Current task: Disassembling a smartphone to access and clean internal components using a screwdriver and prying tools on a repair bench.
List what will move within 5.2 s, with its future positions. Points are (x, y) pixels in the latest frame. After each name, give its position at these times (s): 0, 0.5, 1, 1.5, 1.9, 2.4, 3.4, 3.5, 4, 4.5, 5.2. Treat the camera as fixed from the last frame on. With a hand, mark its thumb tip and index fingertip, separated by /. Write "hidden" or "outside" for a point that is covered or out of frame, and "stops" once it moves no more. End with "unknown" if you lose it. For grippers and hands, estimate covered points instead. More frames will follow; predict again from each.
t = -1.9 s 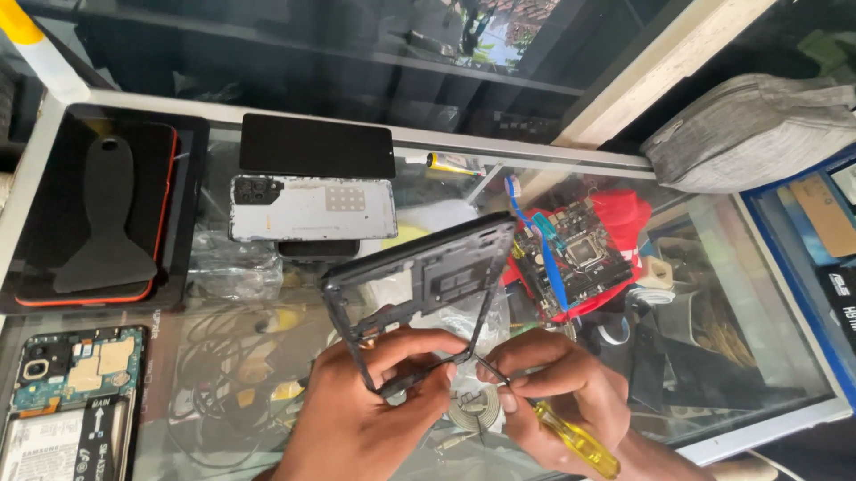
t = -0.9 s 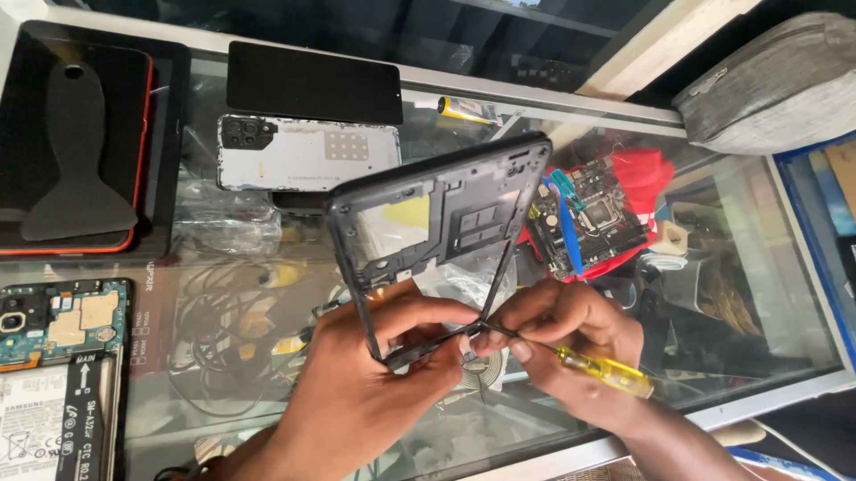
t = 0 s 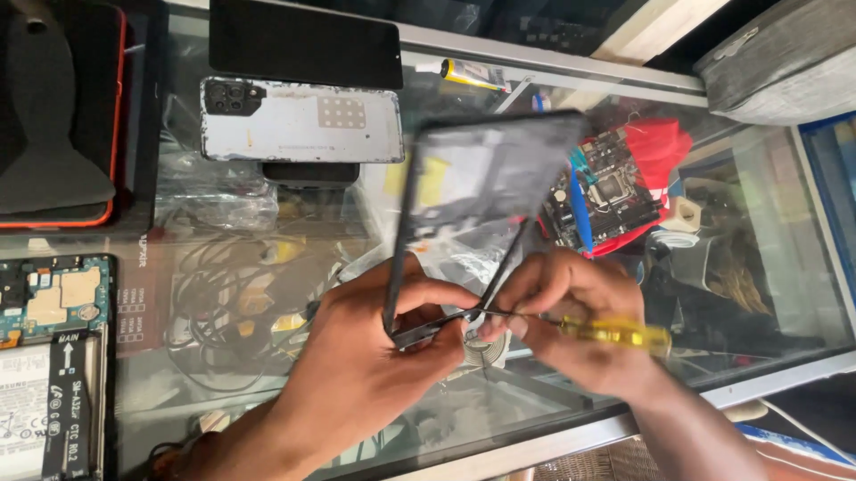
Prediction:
black phone midframe: (468, 220) (471, 220) (448, 208) (451, 211) (453, 209) (469, 223) (453, 208) (443, 196) (403, 147) (399, 145) (406, 162)
yellow-handled screwdriver: (568, 326) (632, 302) (554, 359) (513, 371) (507, 360) (494, 349) (529, 341) (549, 323) (493, 294) (513, 265) (542, 228)
left hand: (460, 323)/(474, 305) (452, 320)/(468, 303) (444, 311)/(460, 292) (440, 318)/(464, 303) (446, 315)/(466, 305) (455, 324)/(470, 328) (429, 306)/(450, 293) (427, 297)/(443, 279) (408, 264)/(417, 242) (406, 267)/(419, 242) (413, 275)/(424, 251)
right hand: (504, 322)/(540, 320) (556, 288)/(565, 283) (476, 311)/(478, 284) (474, 310)/(476, 310) (472, 307)/(481, 304) (472, 309)/(477, 307) (485, 303)/(495, 308) (497, 293)/(503, 285) (439, 287)/(437, 266) (474, 255)/(477, 245) (534, 223)/(513, 215)

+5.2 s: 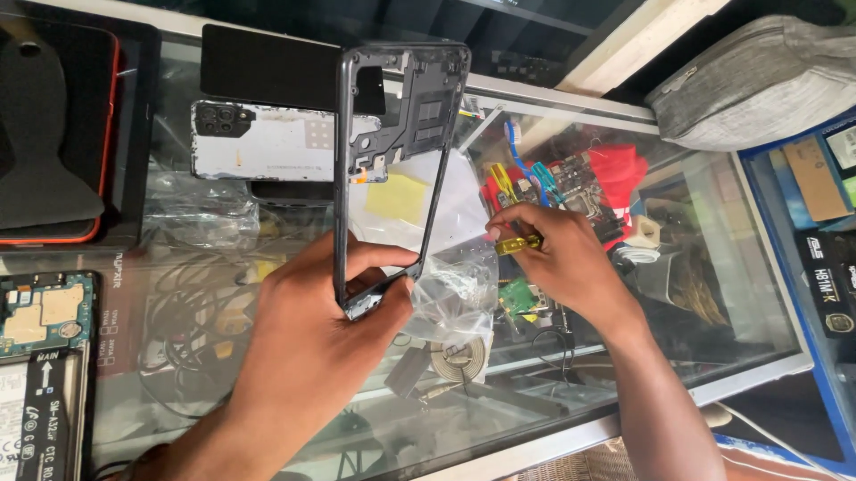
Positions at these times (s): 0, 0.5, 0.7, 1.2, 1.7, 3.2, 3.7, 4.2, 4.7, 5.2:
black phone midframe: (395, 180) (432, 209) (447, 216) (455, 202) (463, 210) (260, 110) (293, 104) (317, 99) stops
yellow-handled screwdriver: (519, 243) (527, 277) (506, 275) (507, 275) (535, 271) hidden (680, 163) (659, 105) (566, 91) (549, 107)
opened smartphone with exposed battery: (33, 381) (33, 381) (33, 381) (33, 381) (33, 381) (33, 381) (33, 381) (33, 381) (33, 381) (65, 402)
black ribbon cable labeled MAIN: (44, 417) (44, 417) (44, 417) (44, 417) (44, 417) (44, 417) (44, 417) (44, 417) (44, 417) (89, 427)
left hand: (402, 286)/(412, 263) (441, 308)/(449, 287) (445, 320)/(449, 302) (398, 253)/(423, 240) (409, 269)/(415, 202) (299, 177)/(161, 72) (380, 91)/(292, 50) (348, 114)/(227, 30) (146, 420)/outside (127, 475)/outside
right hand: (511, 239)/(491, 231) (476, 294)/(464, 269) (464, 298)/(472, 290) (474, 291)/(472, 277) (477, 278)/(470, 273) (714, 185)/(721, 215) (666, 124)/(632, 112) (661, 116)/(634, 100) (572, 101)/(561, 111) (552, 112)/(546, 122)

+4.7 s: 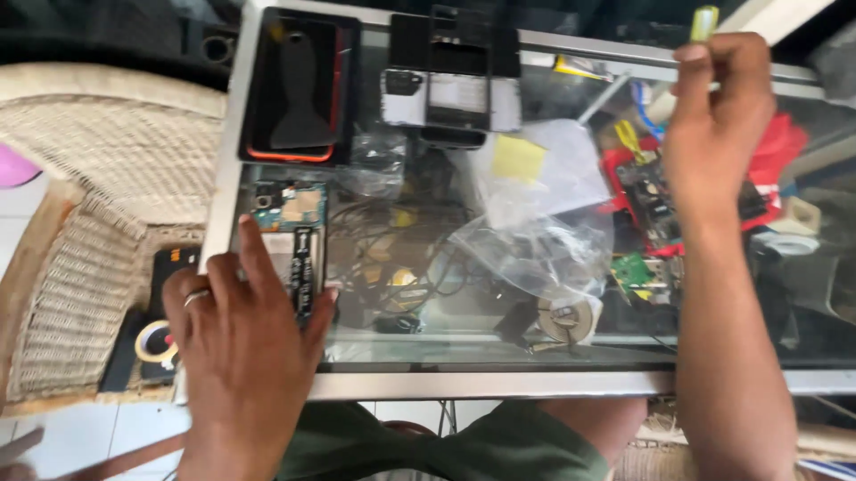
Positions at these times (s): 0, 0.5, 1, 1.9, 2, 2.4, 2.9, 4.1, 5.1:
yellow-handled screwdriver: (700, 40) (681, 55) (516, 184) (613, 146) (670, 98) (609, 167) (585, 184) (556, 185) (548, 191)
opened smartphone with exposed battery: (286, 261) (309, 259) (424, 262) (485, 210) (479, 218) (477, 219) (476, 206) (477, 215) (466, 213)
black ribbon cable labeled MAIN: (302, 274) (316, 281) (424, 290) (501, 232) (496, 239) (494, 241) (496, 227) (495, 237) (484, 224)
left hand: (342, 290)/(243, 217) (332, 321)/(240, 222) (434, 325)/(374, 220) (490, 192)/(504, 184) (488, 198)/(503, 194) (486, 200)/(501, 188) (477, 183)/(491, 174) (475, 189)/(495, 181) (467, 188)/(479, 180)
right hand: (705, 48)/(693, 61) (683, 59)/(676, 70) (473, 192)/(491, 199) (635, 86)/(584, 115) (675, 72)/(635, 115) (609, 168)/(613, 171) (575, 186)/(585, 192) (550, 199)/(554, 195) (544, 191)/(547, 187)

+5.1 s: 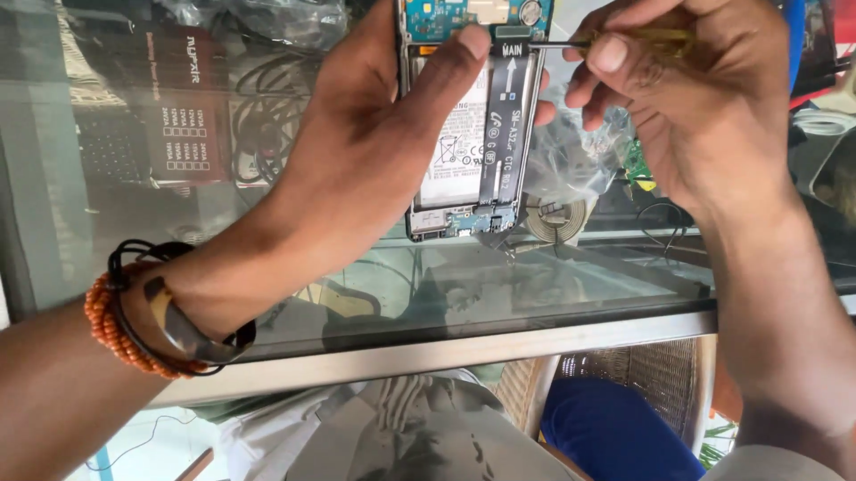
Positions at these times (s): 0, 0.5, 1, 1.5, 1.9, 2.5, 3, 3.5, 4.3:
yellow-handled screwdriver: (615, 44) (640, 21) (651, 67) (595, 90) (581, 114) (673, 62) (644, 60) (646, 70) (646, 70)
opened smartphone with exposed battery: (471, 100) (477, 88) (454, 56) (446, 66) (439, 55) (420, 40) outside outside (414, 55)
small teal circuit board: (475, 219) (467, 225) (471, 196) (467, 197) (465, 190) (425, 299) (425, 299) (425, 299) outside
black ribbon cable labeled MAIN: (503, 123) (503, 128) (494, 92) (484, 98) (481, 88) (465, 79) (440, 35) (424, 34) (470, 102)
left hand: (473, 36)/(496, 14) (490, 23)/outside outside outside (475, 3)/outside outside outside outside (497, 18)/outside
right hand: (603, 45)/(609, 36) (602, 23)/(620, 9) (612, 70)/(628, 66) (548, 110)/(554, 103) (529, 142)/(535, 146) (612, 94)/(606, 92) (560, 173)/(567, 126) (535, 238)/(546, 226) outside

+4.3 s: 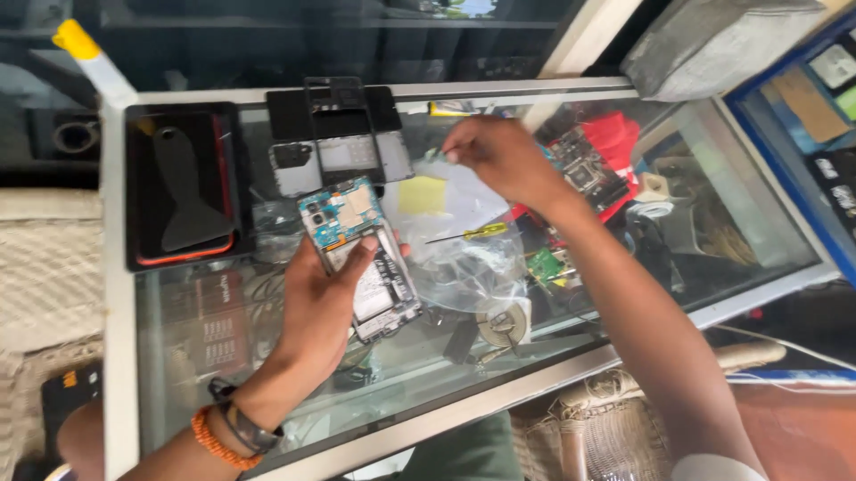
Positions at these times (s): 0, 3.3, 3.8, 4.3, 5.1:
opened smartphone with exposed battery: (360, 259) (398, 320) stops
small teal circuit board: (432, 156) (305, 242) stops
black ribbon cable labeled MAIN: (391, 271) (413, 333) stops
left hand: (388, 240)/(377, 220) (405, 303)/(385, 243) (408, 298)/(406, 273) (411, 296)/(402, 253) (406, 295)/(392, 261)

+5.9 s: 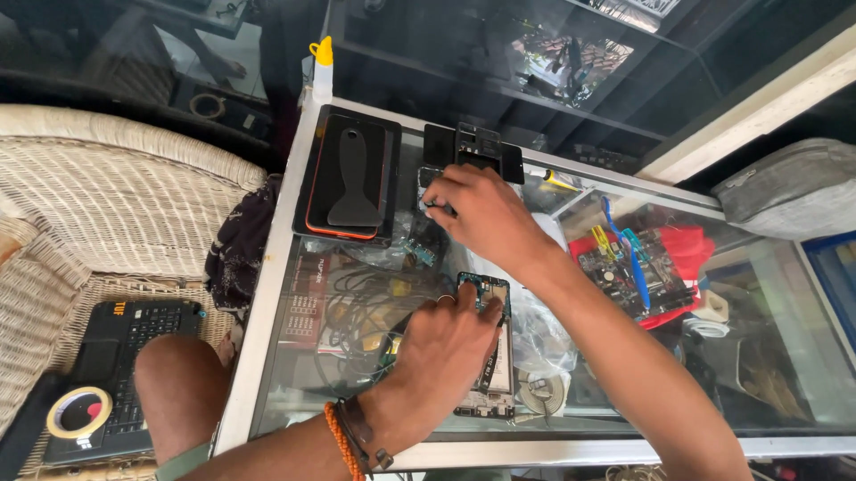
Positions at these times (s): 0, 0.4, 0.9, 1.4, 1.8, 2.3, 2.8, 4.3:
small teal circuit board: (421, 253) (418, 251) (463, 146) (472, 179) stops
black ribbon cable labeled MAIN: (488, 367) (488, 367) (488, 367) (488, 367) (483, 360) (484, 325) (484, 287) (488, 199)
left hand: (484, 325)/(485, 301) (468, 329)/(483, 299) (460, 330)/(483, 299) (467, 335)/(492, 298) (494, 343)/(485, 308) (493, 286)/(494, 277) (468, 281)/(481, 261) (466, 199)/(472, 188)
right hand: (431, 213)/(432, 205) (415, 266)/(430, 251) (466, 157)/(468, 141) (480, 175)/(478, 168) (530, 204)/(524, 208) (496, 315)/(476, 301) (505, 292)/(493, 283) (578, 221)/(568, 214)

